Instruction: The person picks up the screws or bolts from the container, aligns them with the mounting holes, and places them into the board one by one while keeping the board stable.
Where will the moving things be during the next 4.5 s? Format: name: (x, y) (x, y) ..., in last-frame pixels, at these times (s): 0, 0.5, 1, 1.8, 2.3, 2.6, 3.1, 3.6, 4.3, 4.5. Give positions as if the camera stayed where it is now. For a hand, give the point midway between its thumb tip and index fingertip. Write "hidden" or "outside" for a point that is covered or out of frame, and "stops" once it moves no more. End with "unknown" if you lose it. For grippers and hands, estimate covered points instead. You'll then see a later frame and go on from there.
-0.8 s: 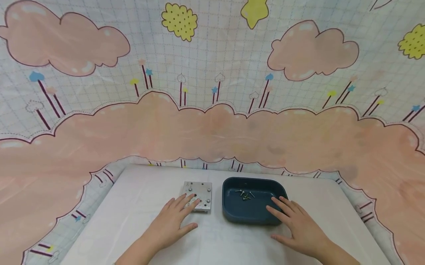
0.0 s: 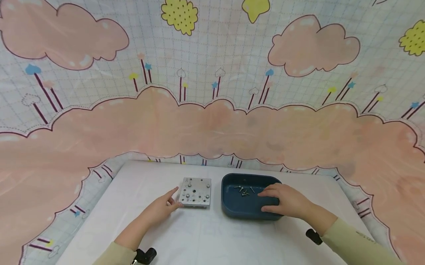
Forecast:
small silver screw: hidden hidden hidden hidden hidden (241, 188) (232, 180) (204, 177) (190, 178) (191, 178)
right hand: (255, 203) (250, 190) (240, 193) (238, 196) (237, 194) (237, 190) (226, 181) (200, 176) (186, 177) (187, 177)

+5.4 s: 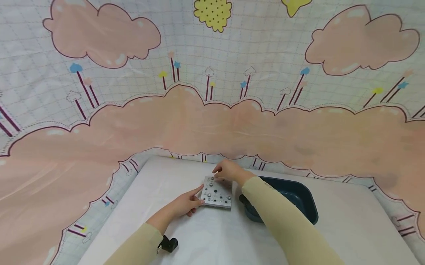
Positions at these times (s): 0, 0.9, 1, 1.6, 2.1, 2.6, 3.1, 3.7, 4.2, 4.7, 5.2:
small silver screw: hidden hidden hidden hidden hidden hidden hidden (263, 189) (259, 186) (241, 179) (226, 178)
right hand: (210, 175) (261, 186) (265, 189) (264, 196) (262, 196) (261, 197) (259, 194) (258, 188) (253, 183) (236, 178) (221, 176)

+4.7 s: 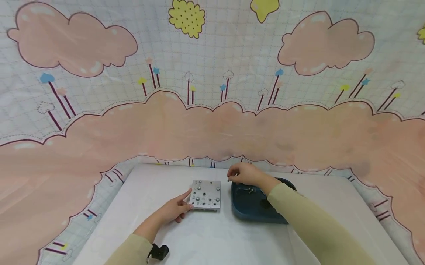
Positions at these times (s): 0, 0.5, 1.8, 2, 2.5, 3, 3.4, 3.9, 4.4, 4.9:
small silver screw: (228, 180) (213, 180) stops
right hand: (223, 179) (209, 179) (206, 182) (207, 179) (235, 181) (257, 189) (257, 189) (259, 193) (255, 195) (253, 196)

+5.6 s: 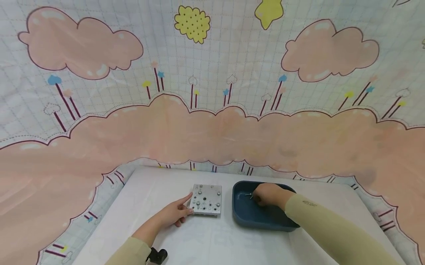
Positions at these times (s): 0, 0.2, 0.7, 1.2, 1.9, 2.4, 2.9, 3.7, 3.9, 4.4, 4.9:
small silver screw: (252, 197) (254, 196) (252, 192) (234, 187) (207, 185) (197, 186) stops
right hand: (254, 202) (252, 199) (247, 191) (229, 186) (202, 184) (192, 185) (192, 186) (196, 184) (202, 181) (237, 187) (250, 196)

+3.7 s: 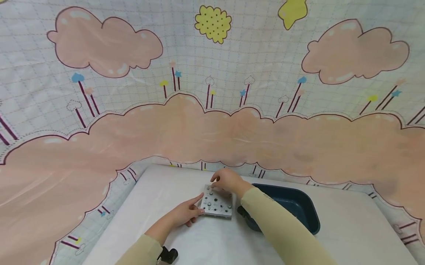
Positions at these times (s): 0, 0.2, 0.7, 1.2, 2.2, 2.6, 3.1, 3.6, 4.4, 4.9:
small silver screw: hidden hidden hidden hidden hidden hidden (265, 199) (265, 197) (248, 189) (219, 193)
right hand: (208, 184) (214, 182) (249, 189) (262, 200) (266, 205) (264, 205) (263, 206) (262, 198) (243, 190) (214, 192)

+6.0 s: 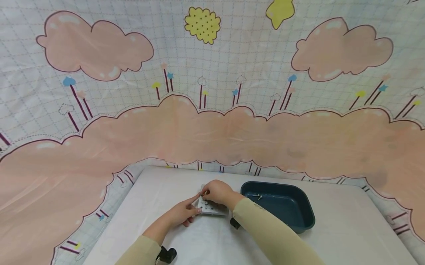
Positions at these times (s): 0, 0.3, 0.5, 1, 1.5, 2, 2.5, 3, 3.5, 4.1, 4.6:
small silver screw: hidden hidden hidden hidden hidden hidden (261, 195) (260, 197) (252, 191) (228, 190) (213, 196)
right hand: (198, 198) (201, 194) (207, 189) (244, 189) (257, 197) (258, 198) (257, 200) (256, 198) (247, 189) (222, 190) (209, 195)

